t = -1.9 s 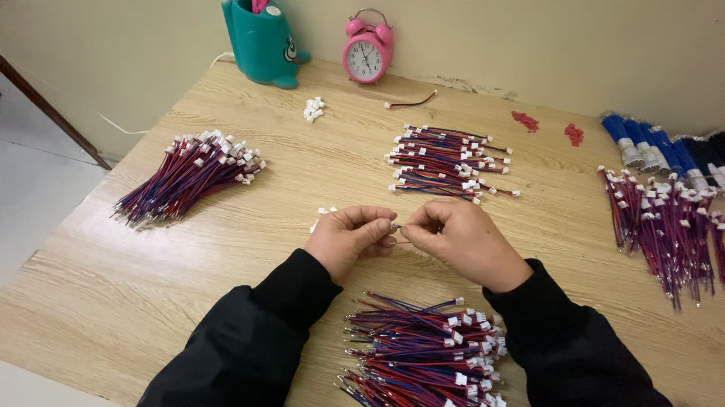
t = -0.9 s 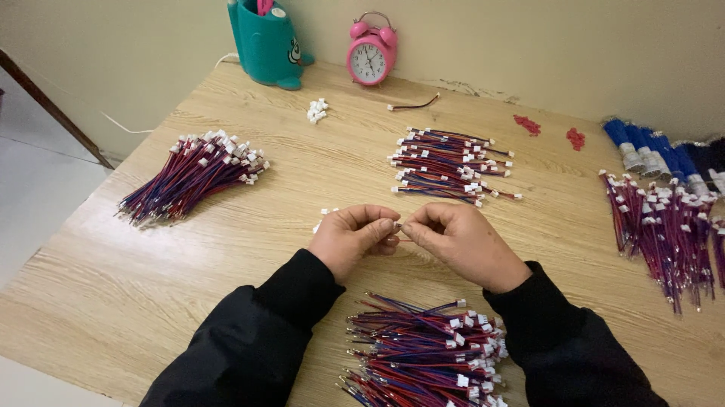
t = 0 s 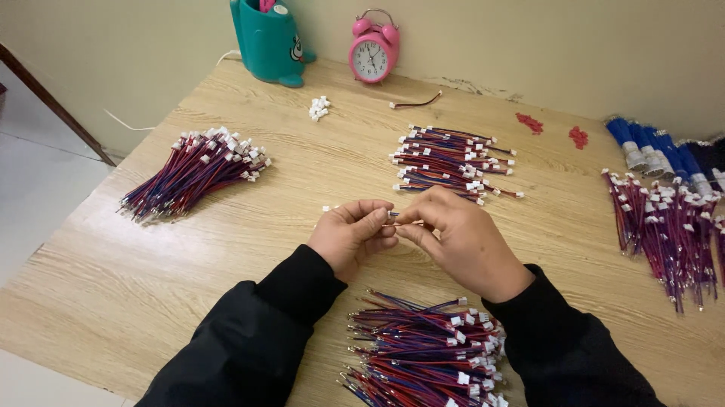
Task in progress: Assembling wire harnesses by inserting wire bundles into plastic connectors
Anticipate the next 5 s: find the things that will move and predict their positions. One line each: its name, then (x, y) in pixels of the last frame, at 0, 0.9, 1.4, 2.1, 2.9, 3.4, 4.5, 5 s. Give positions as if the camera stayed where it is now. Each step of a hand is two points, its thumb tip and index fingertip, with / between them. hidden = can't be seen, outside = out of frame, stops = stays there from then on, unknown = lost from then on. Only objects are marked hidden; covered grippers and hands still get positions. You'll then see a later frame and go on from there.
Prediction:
red and blue wire pair with white plug: (408, 220) (409, 218) (410, 218) (410, 218) (414, 201) stops
small white plastic connector: (389, 215) (389, 216) (390, 215) (390, 216) (377, 196) stops
red and blue wire pair with white plug: (427, 306) (427, 306) (427, 306) (427, 306) (427, 306) (447, 301) (429, 254) (435, 233)
left hand: (384, 212)/(389, 209) (386, 213)/(392, 210) (385, 212)/(392, 211) (387, 214)/(393, 212) (387, 208)/(389, 196) (411, 240)/(416, 219) (425, 253)/(429, 248) (386, 233)/(388, 232)
right hand: (400, 225)/(397, 222) (411, 218)/(413, 224) (412, 215)/(412, 223) (406, 216)/(412, 221) (443, 231)/(435, 217) (453, 299)/(457, 293) (441, 256)/(431, 236) (478, 243)/(474, 210)

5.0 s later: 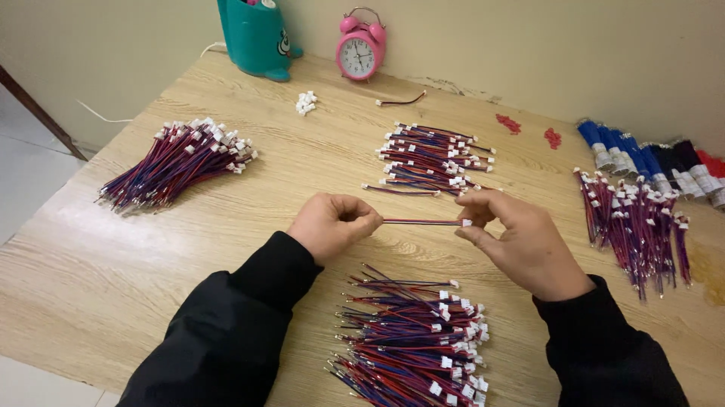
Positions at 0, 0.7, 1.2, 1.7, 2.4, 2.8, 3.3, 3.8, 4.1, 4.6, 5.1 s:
red and blue wire pair with white plug: (421, 223) (414, 218) (412, 218) (410, 210) (390, 229) (390, 231) (391, 232) (396, 229) stops
small white plastic connector: hidden hidden hidden hidden hidden hidden hidden (355, 199) (374, 217) stops
left hand: (373, 224)/(375, 223) (371, 198)/(379, 208) (384, 218)/(384, 215) (382, 211)/(384, 209) (345, 194)/(348, 186) (329, 228)/(336, 220) (339, 216)/(335, 211) (352, 201)/(354, 200) (372, 206)/(374, 211) (383, 223)/(384, 218) (374, 214)/(384, 213)
right hand: (462, 232)/(458, 201) (409, 216)/(407, 223) (406, 217)/(405, 223) (408, 204)/(400, 204) (391, 225)/(387, 226) (392, 230)/(387, 232) (390, 231)/(386, 231) (391, 227)/(387, 228) (396, 225)/(393, 227) stops

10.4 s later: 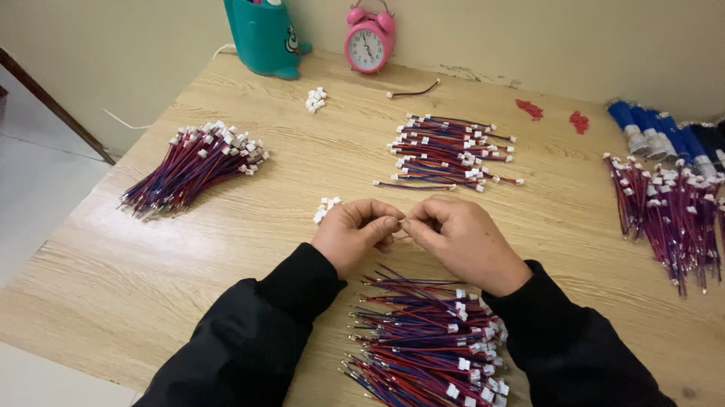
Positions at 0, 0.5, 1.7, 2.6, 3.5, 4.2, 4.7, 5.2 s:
red and blue wire pair with white plug: (410, 227) (406, 216) (411, 213) (426, 199) (439, 209) (436, 185) (439, 175) (439, 175)
small white plastic connector: (398, 223) (387, 211) (390, 214) (393, 199) (400, 211) (403, 186) (408, 173) (408, 173)
red and blue wire pair with white plug: (429, 282) (429, 282) (429, 282) (429, 282) (463, 269) (455, 193) (436, 202) (445, 216)
left hand: (395, 222)/(398, 216) (384, 204)/(390, 200) (386, 211)/(392, 206) (392, 199)/(393, 194) (423, 287)/(418, 265) (395, 282)/(401, 268) (420, 218)/(416, 180) (421, 217)/(425, 213)
right hand: (407, 225)/(406, 225) (397, 224)/(396, 221) (408, 215)/(413, 221) (439, 219)/(434, 207) (486, 272)/(491, 266) (440, 188)/(437, 179) (450, 205)/(444, 180) (466, 204)/(459, 182)

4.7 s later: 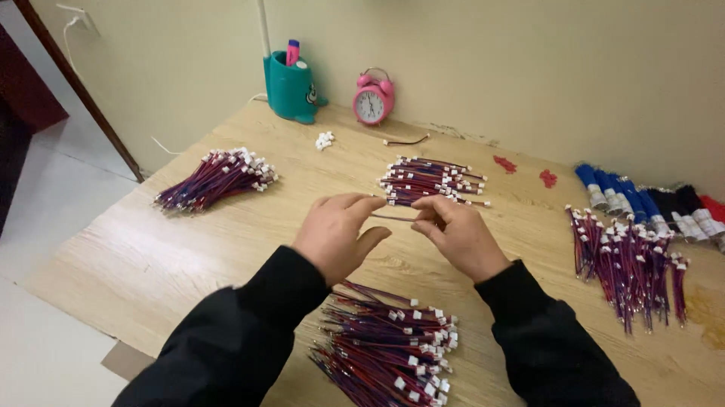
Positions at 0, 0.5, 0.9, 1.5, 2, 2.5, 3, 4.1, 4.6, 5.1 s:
red and blue wire pair with white plug: (399, 218) (401, 226) (402, 227) (396, 220) (375, 225) (382, 214) (384, 215) (382, 220) stops
small white plastic connector: hidden hidden hidden hidden hidden hidden hidden hidden (353, 220) (373, 223)
left hand: (385, 230)/(385, 201) (389, 233)/(394, 231) (402, 234)/(405, 229) (366, 229)/(370, 228) (373, 234)/(376, 231) (370, 219)/(370, 218) (369, 217)/(371, 220) (334, 227)/(332, 217) (350, 225)/(352, 216) (370, 220)/(373, 220)
right hand: (416, 227)/(412, 206) (422, 222)/(420, 206) (407, 222)/(407, 218) (433, 219)/(438, 217) (380, 225)/(380, 217) (387, 217)/(385, 220) (386, 215)/(385, 221) (386, 224)/(385, 226) (380, 228)/(377, 227) (381, 227)/(382, 229)

